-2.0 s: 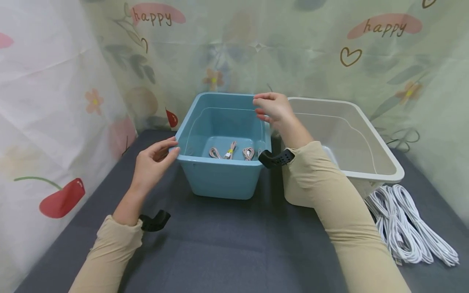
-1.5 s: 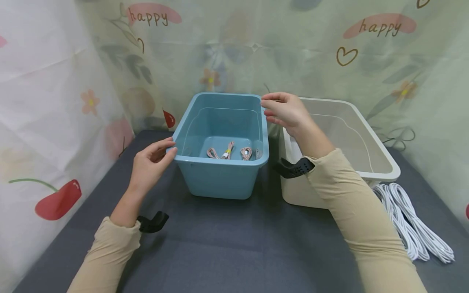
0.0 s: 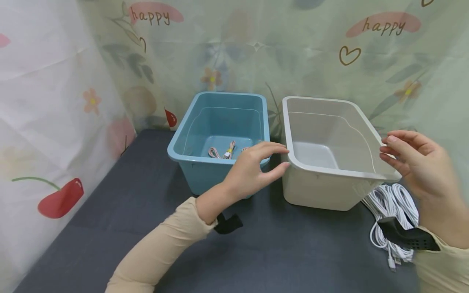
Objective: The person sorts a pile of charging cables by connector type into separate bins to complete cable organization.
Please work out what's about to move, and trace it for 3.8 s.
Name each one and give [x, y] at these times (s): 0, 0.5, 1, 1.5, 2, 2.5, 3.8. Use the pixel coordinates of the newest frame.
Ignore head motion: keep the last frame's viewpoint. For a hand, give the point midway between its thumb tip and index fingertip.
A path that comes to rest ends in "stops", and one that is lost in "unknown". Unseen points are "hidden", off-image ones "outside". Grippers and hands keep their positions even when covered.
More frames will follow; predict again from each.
coiled white charging cable: [396, 212] [396, 212] [396, 212] [396, 212] [396, 212] [395, 218] [412, 195]
left hand: [286, 159] [302, 157] [302, 160] stops
right hand: [382, 138] [416, 159] [416, 180] [393, 191] [384, 202] [385, 205] [411, 183]

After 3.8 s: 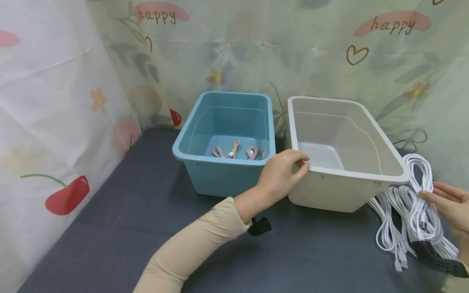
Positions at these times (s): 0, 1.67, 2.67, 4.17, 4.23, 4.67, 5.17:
coiled white charging cable: [422, 198] [429, 135] [357, 105] [320, 119] [320, 120] [306, 157] [306, 157]
right hand: [419, 185] [426, 125] [351, 97] [315, 114] [314, 114] [315, 115] [321, 111]

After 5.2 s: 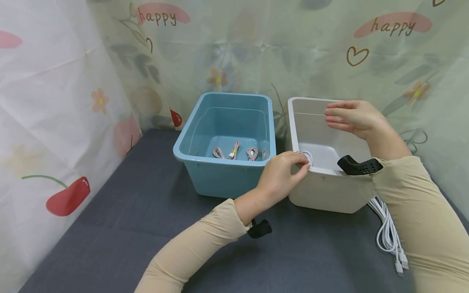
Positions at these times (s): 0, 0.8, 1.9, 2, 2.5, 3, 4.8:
coiled white charging cable: [422, 227] [422, 227] [422, 227] [422, 227] [422, 227] [422, 227] [445, 208]
right hand: [322, 112] [362, 132] [421, 186] [423, 191] [422, 206] [418, 210] [437, 188]

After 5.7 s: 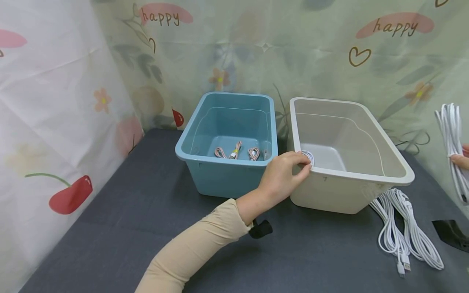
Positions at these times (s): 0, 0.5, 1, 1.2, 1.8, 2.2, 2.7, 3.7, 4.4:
coiled white charging cable: [440, 164] [432, 135] [397, 122] [385, 118] [357, 110] [345, 114] [340, 115] [316, 156] [316, 156]

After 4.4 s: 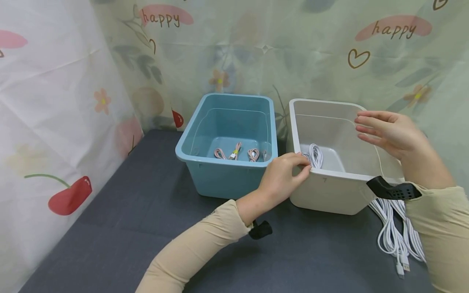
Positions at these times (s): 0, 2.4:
right hand: [355, 120] [410, 209]

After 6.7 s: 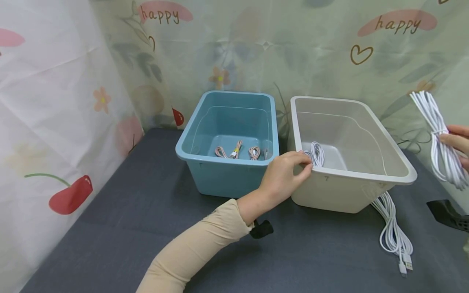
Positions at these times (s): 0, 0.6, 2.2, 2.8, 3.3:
coiled white charging cable: [440, 137] [412, 121] [353, 127] [329, 156] [329, 156]
right hand: [430, 132] [405, 115] [350, 115] [356, 116] [385, 126]

